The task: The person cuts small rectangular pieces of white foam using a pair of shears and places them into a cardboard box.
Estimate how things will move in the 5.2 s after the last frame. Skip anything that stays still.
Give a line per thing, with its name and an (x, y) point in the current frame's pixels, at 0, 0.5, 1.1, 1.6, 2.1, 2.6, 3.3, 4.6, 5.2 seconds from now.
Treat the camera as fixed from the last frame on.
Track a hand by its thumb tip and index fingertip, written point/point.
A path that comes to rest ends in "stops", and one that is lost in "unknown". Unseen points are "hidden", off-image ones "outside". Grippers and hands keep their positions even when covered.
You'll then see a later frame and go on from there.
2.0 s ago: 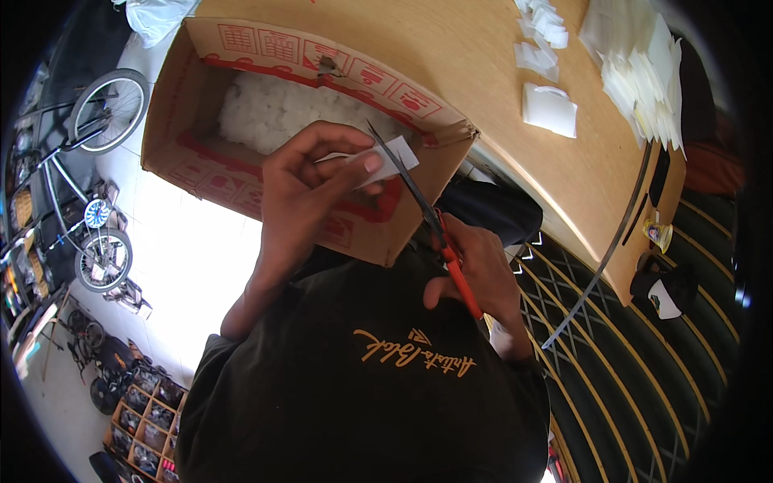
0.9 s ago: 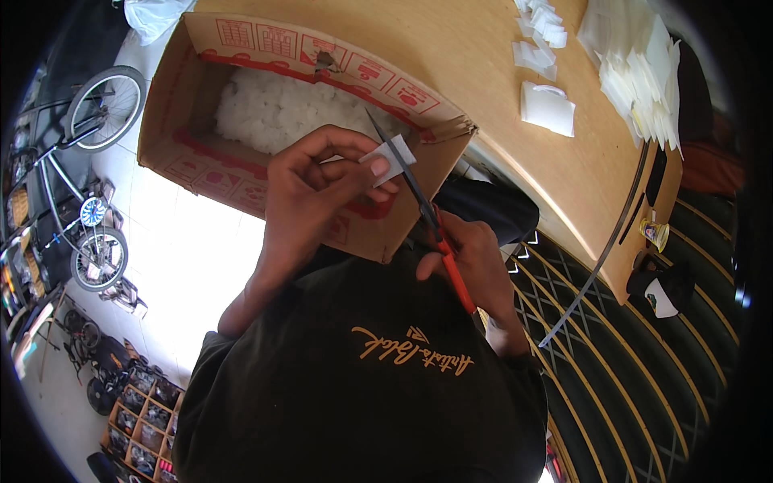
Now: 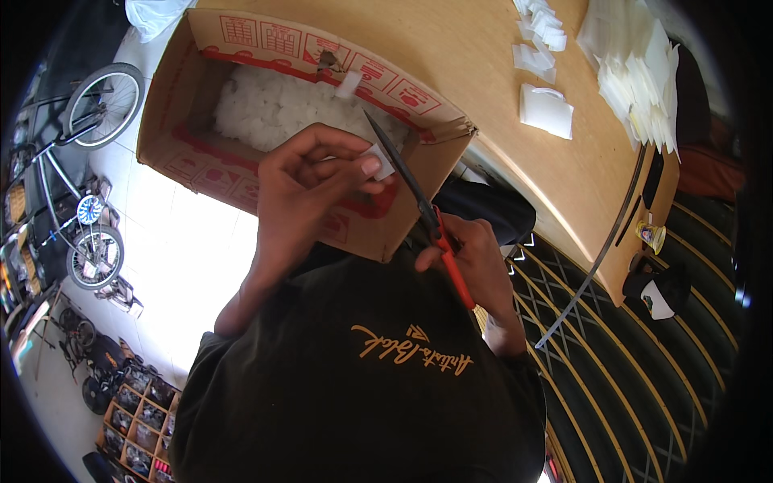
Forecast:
red-handled shears: (437, 229) (436, 231) (424, 221) (410, 224) (412, 223) (407, 224) (409, 219) (437, 231) (437, 229)
white foam strip: hidden hidden hidden hidden (522, 52) (481, 45) (429, 35) (385, 162) (372, 163)
left hand: (371, 159)/(366, 148) (377, 155)/(374, 146) (353, 161)/(354, 150) (506, 35)/(502, 23) (516, 51)/(518, 42) (477, 37)/(478, 31) (414, 47)/(415, 40) (379, 171)/(383, 174) (373, 171)/(376, 175)
right hand: (405, 280)/(442, 245) (403, 298)/(438, 236) (403, 279)/(428, 245) (391, 274)/(401, 240) (396, 257)/(396, 236) (390, 254)/(394, 235) (380, 272)/(397, 226) (408, 304)/(438, 237) (411, 299)/(440, 241)

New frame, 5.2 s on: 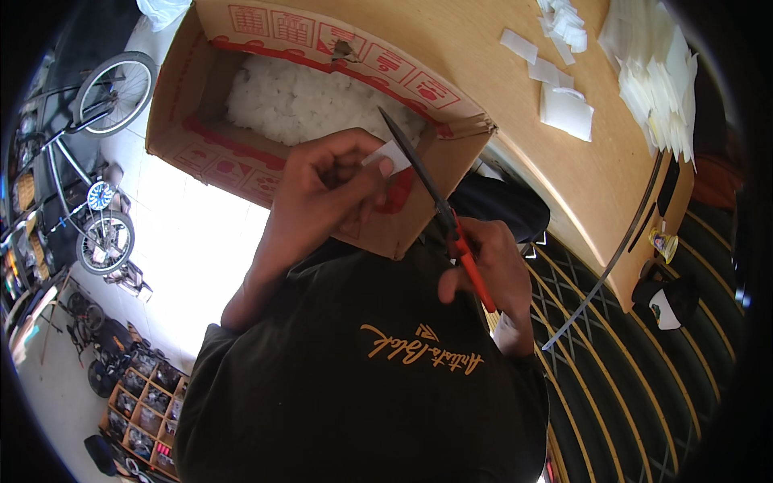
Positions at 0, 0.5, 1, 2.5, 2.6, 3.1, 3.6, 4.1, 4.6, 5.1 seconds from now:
red-handled shears: (452, 227) (453, 229) (454, 232) (424, 223) (424, 222) (433, 228) (438, 226) (441, 229) (448, 232) (451, 235)
white foam strip: (519, 46) (519, 46) (519, 46) (519, 46) (519, 46) (512, 46) outside (395, 147) (376, 153) (391, 162)
left hand: (389, 167)/(392, 171) (395, 164)/(396, 170) (377, 154)/(381, 149) outside (478, 10)/outside (500, 47)/(509, 43) outside (402, 141)/(399, 132) (387, 144)/(382, 141) (395, 160)/(394, 152)
right hand: (422, 296)/(454, 239) (417, 278)/(456, 231) (420, 300)/(454, 232) (396, 286)/(422, 245) (395, 284)/(418, 242) (417, 286)/(417, 239) (410, 273)/(423, 238) (403, 285)/(434, 239) (407, 290)/(447, 231) (412, 281)/(449, 221)

